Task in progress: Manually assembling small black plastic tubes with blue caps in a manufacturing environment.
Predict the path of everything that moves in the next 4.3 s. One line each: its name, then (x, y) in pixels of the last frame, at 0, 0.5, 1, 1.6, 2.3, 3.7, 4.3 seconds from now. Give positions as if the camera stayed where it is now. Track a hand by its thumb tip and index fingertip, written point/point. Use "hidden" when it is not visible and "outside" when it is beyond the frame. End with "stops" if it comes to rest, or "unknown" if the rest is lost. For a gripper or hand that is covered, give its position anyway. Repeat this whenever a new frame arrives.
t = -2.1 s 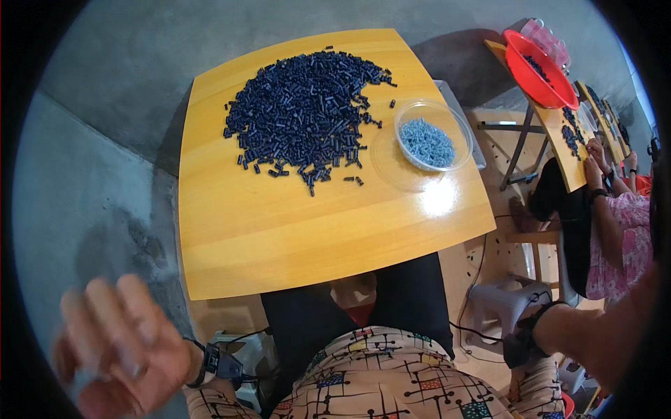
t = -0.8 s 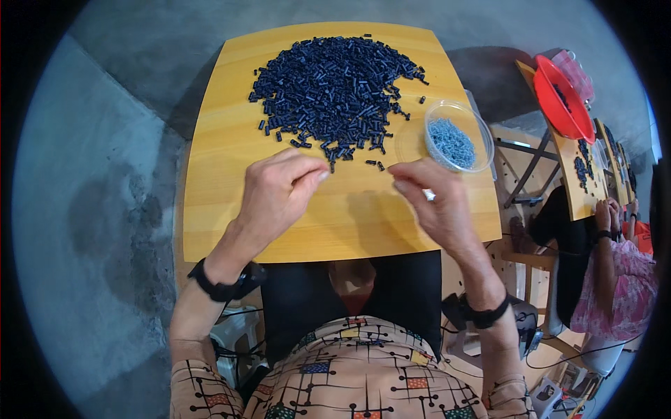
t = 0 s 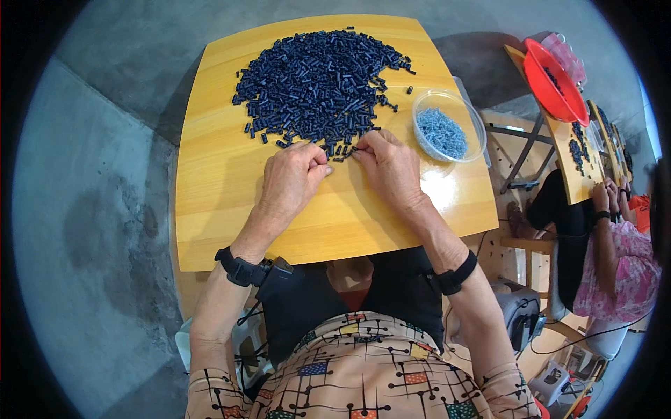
small black plastic tube: hidden hidden hidden hidden hidden (366, 145) (404, 134)
left hand: (329, 170)/(319, 164) (338, 167)/(334, 157) (331, 161)/(328, 158) (330, 148)/(331, 140) (340, 151)/(338, 146) (365, 145)/(369, 143) (402, 136)/(405, 131)
right hand: (360, 155)/(367, 150) (383, 192)/(387, 179) (368, 146)/(366, 138) (361, 149)/(359, 143) (448, 122)/(446, 120) (445, 120)/(443, 121) (454, 114)/(448, 110)

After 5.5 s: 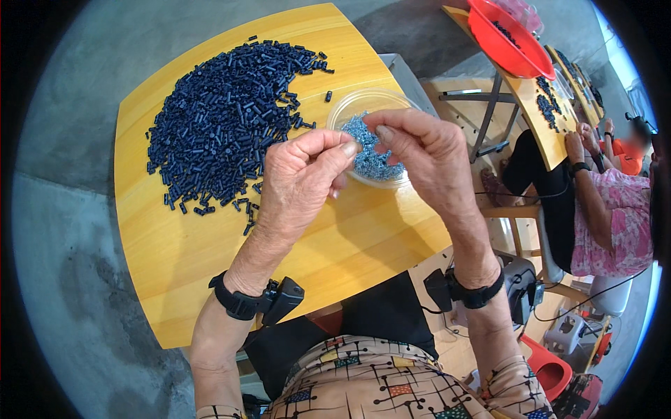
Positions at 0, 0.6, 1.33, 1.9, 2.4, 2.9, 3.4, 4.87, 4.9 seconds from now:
small black plastic tube: hidden hidden hidden hidden (297, 239) (302, 264) (294, 269) (309, 256) (309, 256)
small silver-blue spring: (358, 148) (315, 136) (297, 187) (319, 210) (327, 242) (337, 253) (318, 265) (319, 251) (319, 251)
left hand: (352, 148)/(358, 150) (305, 142)/(316, 141) (286, 191)/(295, 187) (309, 222)/(311, 216) (292, 238)/(302, 232) (288, 265)/(300, 242) (282, 270)/(294, 253) (295, 251)/(303, 244) (294, 250)/(303, 244)
right hand: (385, 134)/(376, 117) (394, 146)/(391, 133) (349, 199)/(346, 195) (323, 214)/(322, 199) (328, 245)/(323, 229) (350, 245)/(330, 238) (328, 260)/(312, 239) (318, 259)/(317, 241) (317, 259)/(316, 241)

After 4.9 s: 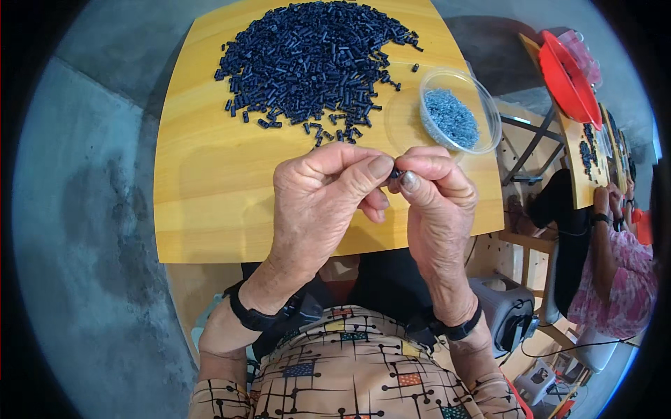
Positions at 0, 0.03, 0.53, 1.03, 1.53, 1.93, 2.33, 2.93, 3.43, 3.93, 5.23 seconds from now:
small black plastic tube: (393, 174) (393, 174) (384, 177) (384, 183) (369, 185) (360, 187) (346, 201) (308, 185) (301, 176) (315, 193) (323, 226)
small black plastic plunger: hidden hidden hidden hidden hidden hidden hidden hidden (335, 128) (328, 194) (339, 232)
left hand: (385, 161)/(388, 163) (385, 161)/(388, 163) (374, 164)/(378, 166) (372, 168)/(377, 173) (373, 206)/(370, 206) (348, 170)/(360, 183) (336, 188)/(346, 198) (297, 178)/(311, 181) (290, 178)/(303, 172) (304, 191)/(315, 182) (331, 232)/(319, 206)
right hand: (396, 183)/(402, 165) (395, 183)/(401, 165) (384, 190)/(388, 162) (397, 177)/(379, 153) (376, 206)/(356, 184) (370, 186)/(353, 162) (350, 200)/(337, 178) (338, 143)/(343, 135) (340, 134)/(346, 129) (336, 193)/(333, 182) (336, 245)/(346, 219)

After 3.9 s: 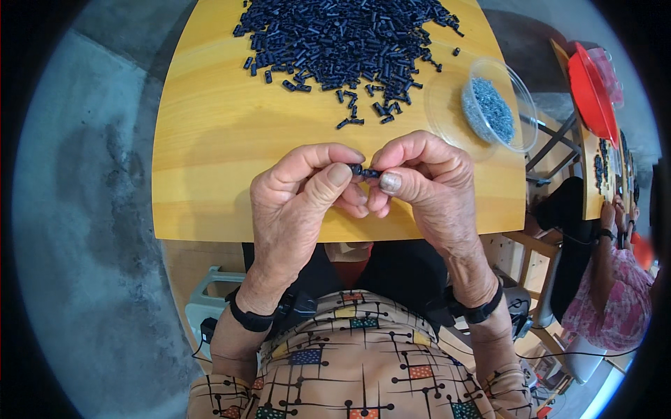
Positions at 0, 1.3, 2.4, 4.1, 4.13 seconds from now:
small black plastic tube: (355, 170) (372, 211) (386, 241) (376, 233) (377, 233)
small black plastic plunger: (371, 173) (390, 220) (395, 240) (387, 247) (388, 247)
left hand: (343, 166)/(354, 157) (382, 219)/(372, 187) (390, 253)/(368, 231) (362, 239)/(352, 182) (359, 240)/(361, 196)
right hand: (381, 173)/(378, 159) (384, 235)/(396, 205) (384, 249)/(393, 227) (377, 277)/(367, 220) (376, 275)/(369, 221)

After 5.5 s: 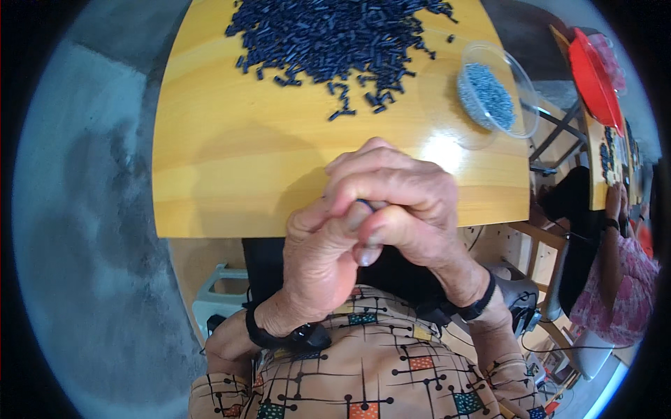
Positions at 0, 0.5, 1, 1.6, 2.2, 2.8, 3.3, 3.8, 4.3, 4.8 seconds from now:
small black plastic tube: (365, 203) (416, 183) hidden hidden hidden hidden hidden hidden hidden hidden
small black plastic tube: hidden hidden hidden hidden hidden hidden hidden (366, 110) (362, 150) (363, 173)
small silver-blue spring: hidden hidden hidden hidden hidden (510, 75) (491, 125) (423, 152) (395, 163) (388, 181)
left hand: (351, 215)/(367, 208) (370, 181)/(398, 198) (329, 133)/(328, 108) (324, 120)/(320, 115) (327, 110)/(326, 103) (335, 113)/(338, 105) (367, 114)/(370, 99) (364, 113)/(368, 105) (346, 135)/(367, 141) (342, 163)/(360, 155)
right hand: (352, 246)/(341, 208) (406, 214)/(397, 178) (553, 93)/(554, 86) (527, 116)/(525, 109) (477, 91)/(476, 85) (516, 77)/(511, 68) (496, 129)/(493, 114) (430, 152)/(419, 141) (410, 163)/(396, 148) (406, 179)/(391, 164)

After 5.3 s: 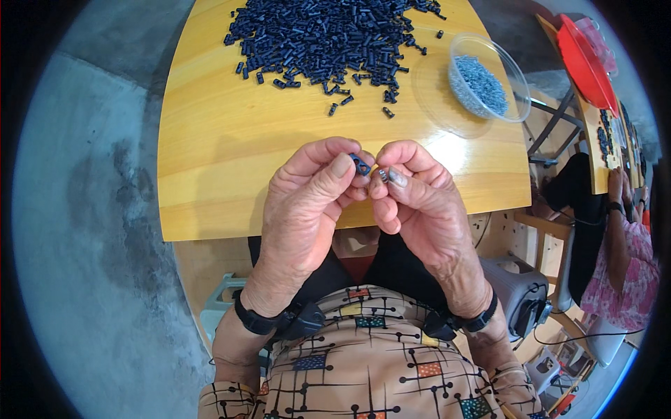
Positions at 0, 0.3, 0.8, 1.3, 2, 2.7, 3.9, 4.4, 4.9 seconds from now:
small black plastic tube: (360, 166) (354, 166) (352, 170) (360, 174) (358, 177) (359, 170) (351, 181) (339, 170) (342, 174)
small black plastic plunger: (388, 112) (388, 112) (388, 112) (388, 112) (388, 112) (388, 112) (388, 112) (388, 112) (375, 159)
left hand: (337, 161)/(352, 145) (332, 165)/(343, 148) (330, 170)/(339, 154) (345, 181)/(346, 162) (348, 186)/(342, 174) (344, 181)/(339, 166) (346, 184)/(344, 174) (333, 174)/(333, 164) (336, 178)/(331, 165)
right hand: (400, 169)/(386, 158) (400, 168)/(378, 158) (399, 162)/(381, 154) (387, 179)/(381, 163) (371, 180)/(374, 167) (371, 177)/(371, 165) (363, 171)/(360, 168) (400, 119)/(408, 110) (379, 155)/(383, 151)

